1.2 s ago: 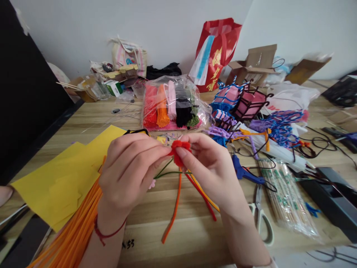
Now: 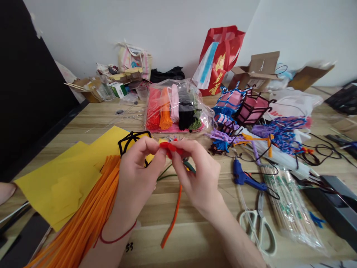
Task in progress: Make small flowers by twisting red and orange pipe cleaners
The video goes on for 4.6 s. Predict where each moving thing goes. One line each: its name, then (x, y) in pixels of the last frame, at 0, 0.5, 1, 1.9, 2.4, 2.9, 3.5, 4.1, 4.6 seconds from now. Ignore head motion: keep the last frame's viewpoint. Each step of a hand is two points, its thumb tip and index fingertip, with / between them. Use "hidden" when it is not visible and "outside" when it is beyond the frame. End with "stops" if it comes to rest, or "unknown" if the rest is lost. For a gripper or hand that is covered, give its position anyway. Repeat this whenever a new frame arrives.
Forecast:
red pipe cleaner flower: (170, 147) (177, 150) (177, 148) (181, 149) (180, 144) (177, 146) (182, 152) (181, 153) (178, 144)
left hand: (164, 147)/(161, 158) (161, 147)/(174, 141) (162, 160)/(181, 160) (168, 157)/(178, 154) (178, 145)/(175, 153) (174, 149)/(168, 158) (166, 158)/(182, 152) (166, 153)/(175, 158) (172, 147)/(169, 157)
right hand: (174, 155)/(167, 150) (173, 149)/(177, 148) (177, 147)/(176, 146) (180, 150)/(183, 146) (182, 150)/(178, 143) (179, 153)/(174, 146) (179, 146)/(182, 148) (177, 155)/(176, 152) (178, 150)/(181, 142)

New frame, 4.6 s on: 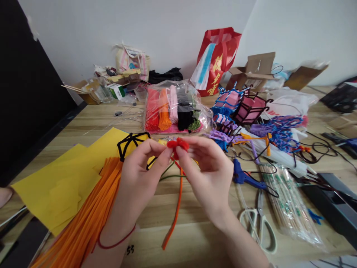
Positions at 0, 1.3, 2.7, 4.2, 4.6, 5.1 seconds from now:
red pipe cleaner flower: (177, 145) (181, 151) (181, 149) (176, 150) (182, 148) (178, 160)
left hand: (171, 148)/(168, 158) (166, 157)/(180, 156) (165, 150)/(173, 143) (171, 147)/(164, 157) (175, 151)/(171, 159) (161, 159)/(172, 157)
right hand: (178, 151)/(181, 142) (177, 151)/(181, 148) (176, 151)/(182, 148) (176, 153)/(170, 149) (173, 152)/(180, 147) (172, 162)/(178, 161)

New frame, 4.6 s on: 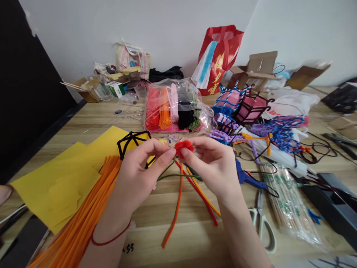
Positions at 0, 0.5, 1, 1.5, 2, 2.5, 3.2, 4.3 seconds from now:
red pipe cleaner flower: (184, 147) (180, 159) (177, 159) (177, 152) (174, 152) (176, 153) (174, 149) (173, 147)
left hand: (176, 150)/(172, 158) (162, 158)/(173, 156) (168, 158)/(170, 164) (172, 148)/(172, 158) (165, 150)/(166, 161) (172, 153)/(171, 164) (177, 152)/(172, 164) (167, 150)/(174, 148)
right hand: (174, 151)/(181, 146) (173, 161)/(179, 160) (175, 162)/(174, 161) (178, 156)/(179, 151) (174, 157)/(171, 153) (173, 156)/(176, 153) (174, 148)/(178, 147) (174, 156)/(176, 158)

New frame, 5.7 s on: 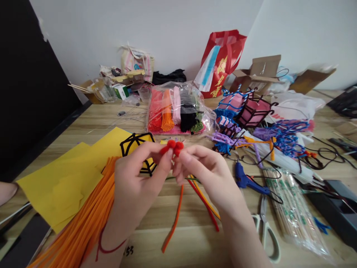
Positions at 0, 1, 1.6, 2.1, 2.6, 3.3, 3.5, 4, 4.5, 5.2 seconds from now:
red pipe cleaner flower: (173, 147) (179, 156) (181, 152) (182, 153) (180, 150) (179, 153) (180, 154) (173, 148) (177, 161) (178, 151)
left hand: (169, 152)/(172, 157) (165, 152)/(177, 146) (169, 155)/(172, 160) (172, 150)/(173, 156) (170, 149)/(170, 156) (167, 154)/(171, 167) (168, 154)/(171, 168) (163, 148)/(168, 160) (171, 156)/(175, 155) (169, 151)/(166, 160)
right hand: (175, 152)/(175, 167) (177, 159)/(180, 156) (182, 159)/(176, 155) (181, 158)/(179, 156) (176, 154)/(180, 152) (169, 159)/(177, 152) (172, 158)/(178, 152) (178, 150)/(175, 147) (171, 165)/(180, 162) (172, 158)/(180, 154)

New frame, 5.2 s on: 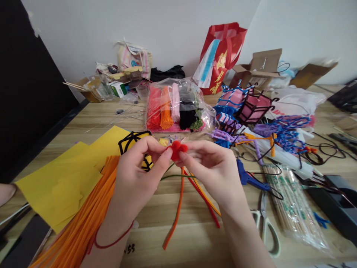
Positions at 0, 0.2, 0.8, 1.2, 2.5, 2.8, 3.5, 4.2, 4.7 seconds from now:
left hand: (168, 149)/(165, 159) (169, 153)/(167, 160) (175, 155)/(184, 154) (177, 158)/(182, 162) (169, 151)/(174, 148) (168, 153)/(174, 151) (172, 157)/(171, 160) (170, 150)/(174, 148) (165, 141)/(170, 142)
right hand: (171, 157)/(179, 152) (169, 164)/(180, 155) (176, 153)/(187, 149) (172, 154)/(185, 151) (175, 156)/(177, 153) (175, 156)/(176, 153) (177, 163)/(175, 160) (177, 149)/(178, 149) (174, 147)/(176, 140)

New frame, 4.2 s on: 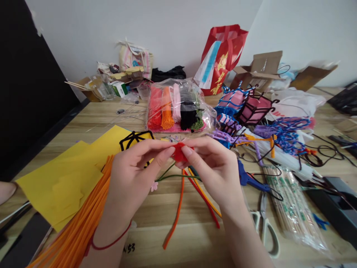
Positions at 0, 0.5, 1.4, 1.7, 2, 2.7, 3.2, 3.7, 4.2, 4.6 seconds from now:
red pipe cleaner flower: (180, 152) (175, 147) (168, 150) (166, 152) (164, 149) (174, 150) (175, 150) (168, 146) stops
left hand: (172, 149)/(176, 147) (167, 141)/(172, 141) (170, 151)/(174, 159) (170, 151)/(170, 163) (167, 148)/(171, 154) (166, 154)/(183, 146) (168, 156)/(183, 149) (170, 149)/(171, 143) (166, 150)/(173, 147) (166, 151)/(173, 147)
right hand: (180, 149)/(181, 149) (176, 146)/(178, 140) (172, 156)/(175, 157) (177, 163)/(169, 164) (179, 143)/(174, 163) (181, 151)/(182, 157) (181, 160)/(178, 159) (177, 148)/(178, 150) (176, 149)/(176, 150) (177, 153)/(172, 153)

